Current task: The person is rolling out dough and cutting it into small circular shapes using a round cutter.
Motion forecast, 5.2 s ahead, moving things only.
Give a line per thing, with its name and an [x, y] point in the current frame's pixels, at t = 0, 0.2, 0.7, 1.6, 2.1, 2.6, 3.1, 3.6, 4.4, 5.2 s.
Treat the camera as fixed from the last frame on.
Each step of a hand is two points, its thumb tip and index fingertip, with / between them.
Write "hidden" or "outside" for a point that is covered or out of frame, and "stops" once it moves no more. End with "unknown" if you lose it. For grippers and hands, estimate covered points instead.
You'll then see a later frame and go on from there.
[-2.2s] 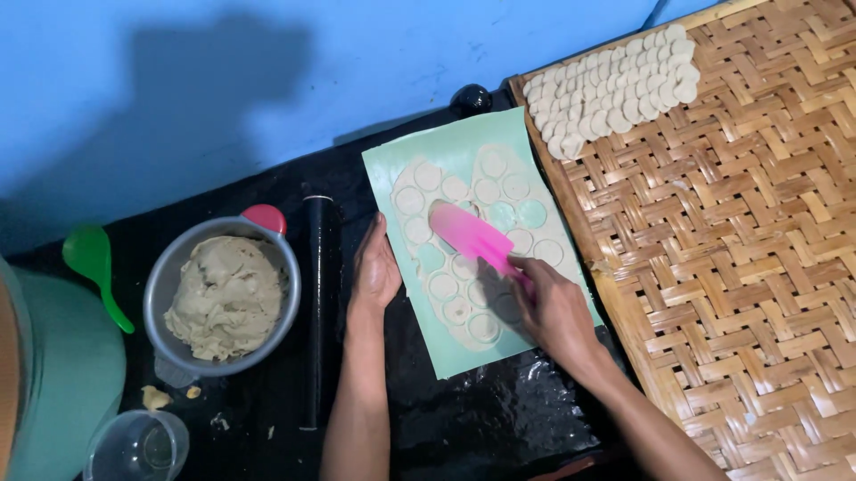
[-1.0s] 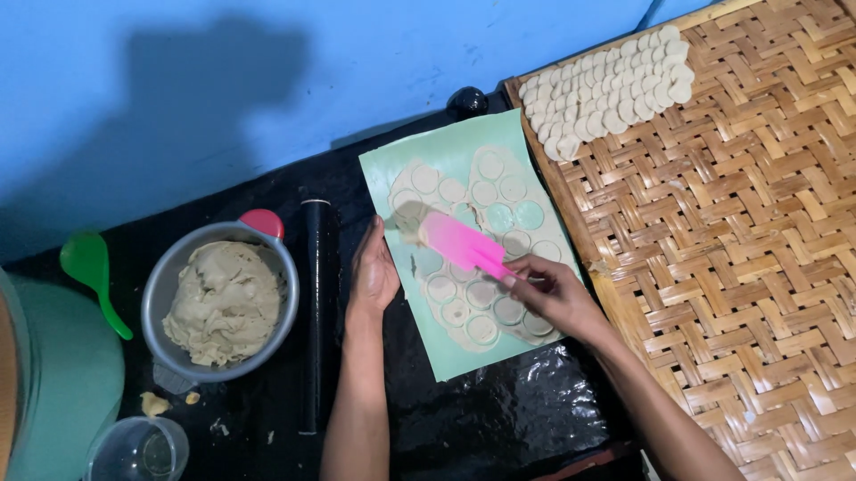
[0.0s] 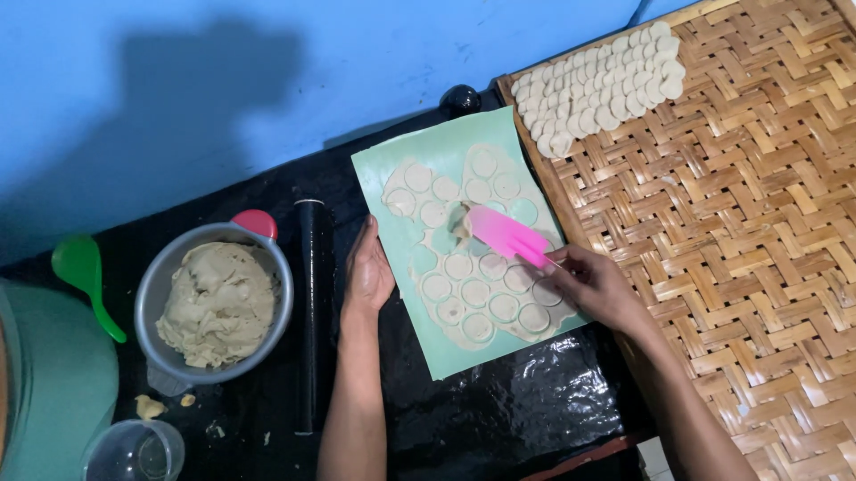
pink plastic spatula: [510, 237] [517, 227] [506, 241] [509, 234] [538, 235] [527, 208] [520, 206] [518, 205] [616, 166] [564, 201]
small dough circle: [477, 191] [477, 191] [477, 191] [477, 191] [477, 191] [477, 191] [476, 194] [475, 188] [573, 144] [573, 144]
right hand: [551, 272]/[547, 266] [553, 268]/[556, 245] [553, 283]/[545, 260] [541, 272]/[545, 258] [568, 272]/[575, 253] [552, 245]/[561, 231] [548, 240]/[557, 226] [559, 249]/[555, 241] [631, 204]/[642, 196] [587, 243]/[596, 230]

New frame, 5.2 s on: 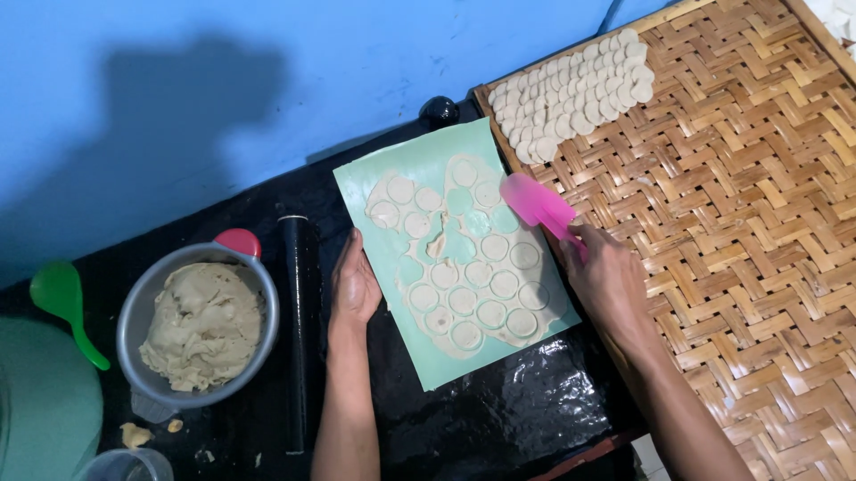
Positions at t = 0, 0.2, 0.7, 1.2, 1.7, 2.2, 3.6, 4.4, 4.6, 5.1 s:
pink plastic spatula: [539, 204] [538, 210] [527, 206] [542, 193] [562, 182] [555, 177] [526, 215] [538, 212] [528, 218] [519, 202]
small dough circle: [487, 194] [487, 194] [486, 193] [508, 171] [527, 153] [514, 149] [483, 195] [484, 201] [484, 203] [480, 181]
right hand: [564, 244]/[572, 231] [565, 244]/[570, 235] [556, 245]/[565, 233] [576, 239]/[570, 237] [594, 231]/[589, 231] [596, 234]/[591, 230] [561, 257]/[560, 235] [566, 251]/[577, 234] [558, 249]/[567, 237] [551, 244]/[553, 238]

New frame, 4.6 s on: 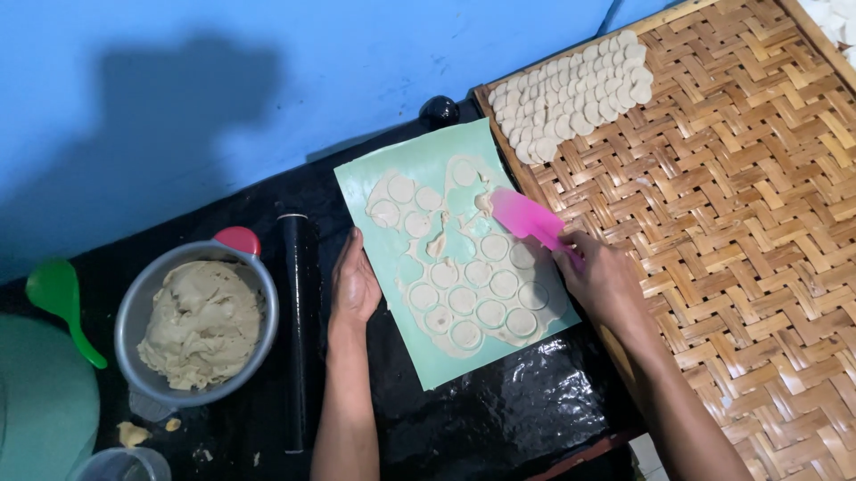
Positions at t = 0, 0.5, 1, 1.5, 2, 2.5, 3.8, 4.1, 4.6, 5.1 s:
pink plastic spatula: [528, 218] [520, 203] [573, 181] [586, 164] [614, 162] [515, 198] [544, 176] [605, 160] [615, 169] [511, 204]
small dough circle: [486, 203] [481, 181] [542, 153] [553, 139] [555, 149] [555, 149] hidden hidden hidden hidden
small dough circle: [464, 172] [464, 172] [464, 172] [464, 172] [464, 172] [464, 172] [508, 150] [574, 133] [564, 143] [564, 143]
right hand: [558, 250]/[567, 237] [551, 245]/[553, 239] [598, 234]/[590, 228] [609, 206]/[606, 204] [631, 210]/[638, 202] [542, 239]/[548, 222] [574, 224]/[568, 222] [621, 206]/[621, 201] [631, 209]/[639, 202] [549, 247]/[552, 230]

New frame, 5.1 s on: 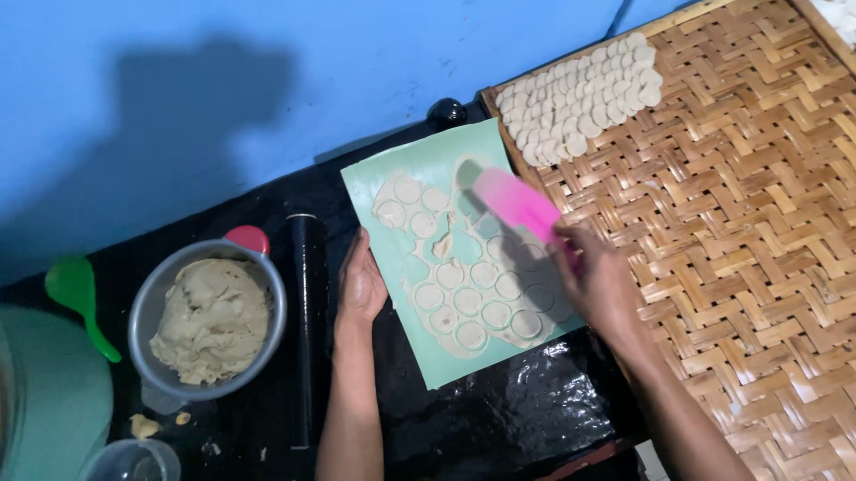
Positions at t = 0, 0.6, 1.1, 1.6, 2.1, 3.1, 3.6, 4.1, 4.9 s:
pink plastic spatula: [519, 204] [477, 226] [480, 232] [501, 210] [482, 215] [623, 190] [626, 175] [659, 185] [507, 245]
green sheet with cut dough: [463, 251] [462, 252] [460, 251] [462, 251] [458, 253] [463, 260] [477, 275] [482, 274] [488, 258]
small dough circle: [435, 199] [435, 199] [435, 199] [435, 199] [435, 199] [602, 160] [602, 144] stops
left hand: [361, 231]/[380, 214] [360, 232]/[379, 215] [359, 231]/[379, 214] [359, 231]/[378, 215] [359, 232]/[379, 215] [369, 238]/[390, 228] [385, 247]/[403, 242] [394, 240]/[413, 235] [387, 222]/[423, 215]
right hand: [556, 248]/[560, 231] [512, 267]/[514, 248] [517, 270]/[518, 253] [528, 258]/[534, 239] [509, 252]/[516, 238] [635, 235]/[640, 230] [640, 215]/[647, 205] [666, 228]/[678, 222] [538, 286]/[541, 266]

